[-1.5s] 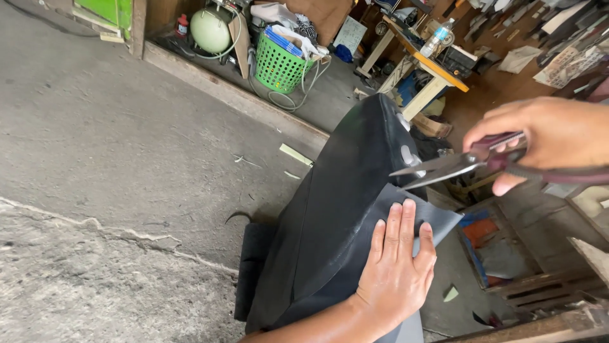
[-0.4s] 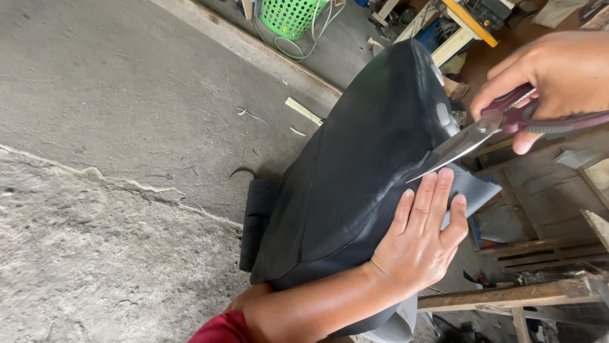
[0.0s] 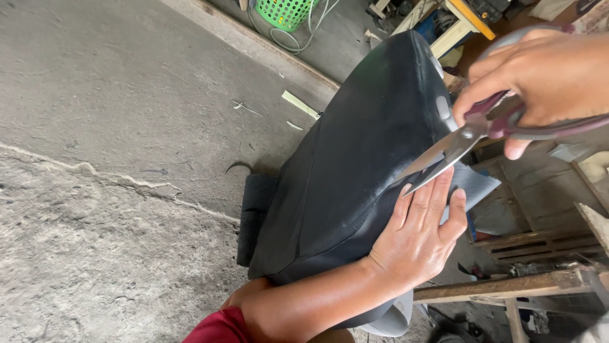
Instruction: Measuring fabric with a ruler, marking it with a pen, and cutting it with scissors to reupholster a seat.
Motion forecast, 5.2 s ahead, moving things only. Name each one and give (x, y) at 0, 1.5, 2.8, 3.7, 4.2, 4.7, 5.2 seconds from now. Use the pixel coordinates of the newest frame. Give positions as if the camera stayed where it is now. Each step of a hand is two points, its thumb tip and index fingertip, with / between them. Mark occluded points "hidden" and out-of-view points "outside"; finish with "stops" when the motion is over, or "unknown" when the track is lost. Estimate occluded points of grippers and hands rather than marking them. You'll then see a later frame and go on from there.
maroon-handled scissors: (481, 129) (444, 137) outside (382, 323) (373, 334) (376, 334) (373, 327)
dark gray vinyl fabric piece: (376, 248) (375, 255) (432, 225) (412, 228) (405, 231) (388, 231) (382, 228)
left hand: (462, 219)/(459, 197) (464, 228)/(463, 200) (402, 275)/(459, 186) (388, 305)/(421, 258) (390, 309)/(420, 261) (384, 309)/(411, 259) (380, 312)/(414, 262)
right hand: (512, 161)/(461, 124) (478, 158)/(444, 140) outside/(388, 330) (369, 325)/(381, 303) outside/(367, 321) outside/(371, 319) (359, 342)/(373, 317)

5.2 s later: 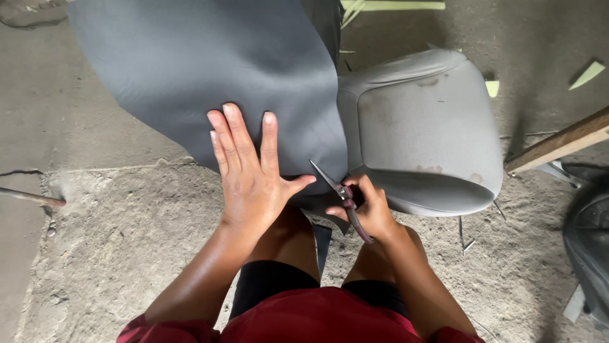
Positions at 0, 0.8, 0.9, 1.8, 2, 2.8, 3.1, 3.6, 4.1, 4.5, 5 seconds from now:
maroon-handled scissors: (346, 197) (333, 187) (331, 185) (328, 235) (305, 191) (317, 170) (319, 171) (312, 168) (298, 153) (286, 162) (304, 159)
dark gray vinyl fabric piece: (233, 95) (231, 93) (230, 92) (250, 94) (240, 106) (239, 102) (234, 103) (229, 109) (232, 113) (223, 122) (224, 122)
left hand: (320, 180)/(268, 116) (316, 183)/(268, 115) (315, 183)/(268, 114) (261, 130)/(233, 94) (236, 138)/(224, 109) (259, 147)/(224, 70) (258, 146)/(223, 69) (260, 146)/(217, 68) (261, 148)/(201, 47) (250, 124)/(220, 116) (254, 134)/(219, 44)
right hand: (329, 215)/(347, 188) (312, 203)/(339, 178) (310, 201)/(338, 179) (320, 200)/(324, 182) (291, 201)/(305, 167) (293, 187)/(319, 153) (296, 190)/(329, 160) (290, 184)/(322, 159) (274, 173)/(307, 142) (291, 160)/(295, 153) (294, 174)/(312, 144)

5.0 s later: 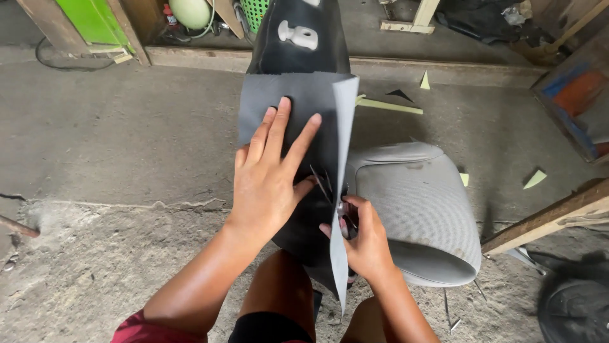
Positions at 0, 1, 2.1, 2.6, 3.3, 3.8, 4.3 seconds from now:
maroon-handled scissors: (339, 212) (343, 200) (343, 186) (351, 169) (339, 123) (358, 207) (352, 189)
dark gray vinyl fabric piece: (297, 171) (306, 172) (303, 174) (297, 180) (304, 177) (309, 182) (311, 181)
left hand: (311, 185)/(316, 119) (319, 183)/(303, 115) (323, 184)/(301, 122) (322, 184)/(300, 123) (324, 184)/(304, 123) (306, 158)/(304, 122) (315, 159)/(302, 122)
right hand: (329, 223)/(347, 200) (328, 211)/(345, 192) (322, 200)/(352, 177) (328, 187)/(358, 160) (324, 152)/(354, 123) (336, 223)/(365, 195) (328, 206)/(361, 179)

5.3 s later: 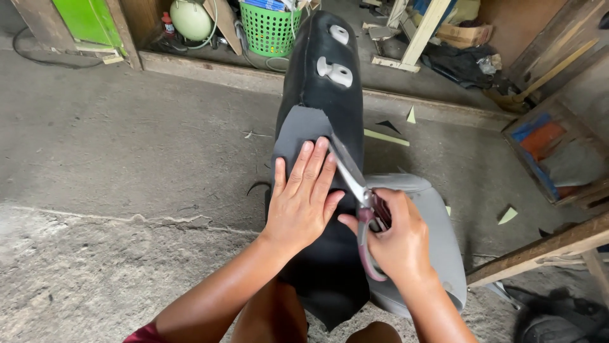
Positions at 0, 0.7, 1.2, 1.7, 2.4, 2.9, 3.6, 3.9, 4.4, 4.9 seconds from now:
maroon-handled scissors: (367, 202) (374, 189) (377, 182) (379, 183) (387, 176) (379, 173) (380, 150) (380, 145) (375, 134) (390, 163)
right hand: (341, 219)/(375, 196) (351, 212)/(384, 185) (358, 196)/(387, 173) (366, 190)/(390, 168) (366, 210)/(394, 169) (358, 204)/(388, 165) (363, 187)/(383, 147) (369, 179)/(382, 145) (365, 171)/(382, 143) (371, 194)/(396, 153)

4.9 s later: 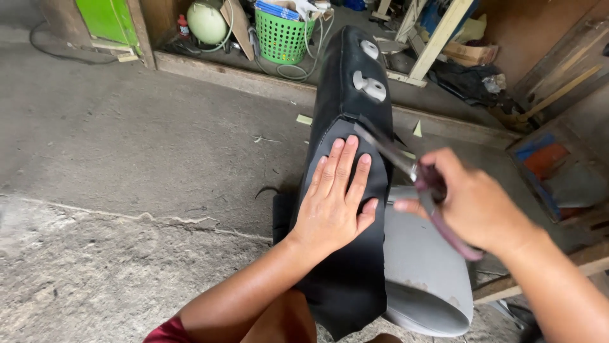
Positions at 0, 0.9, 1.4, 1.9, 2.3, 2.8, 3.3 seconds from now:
maroon-handled scissors: (419, 176) (403, 161) (410, 155) (377, 254) (387, 231) (386, 222) (436, 258)
dark gray vinyl fabric piece: (347, 233) (351, 237) (349, 238) (351, 239) (363, 245) (351, 240) (362, 236)
right hand: (400, 205)/(424, 166) (386, 198)/(410, 160) (394, 186)/(417, 157) (351, 270)/(385, 240) (358, 245)/(398, 226) (360, 236)/(394, 216) (408, 265)/(429, 254)

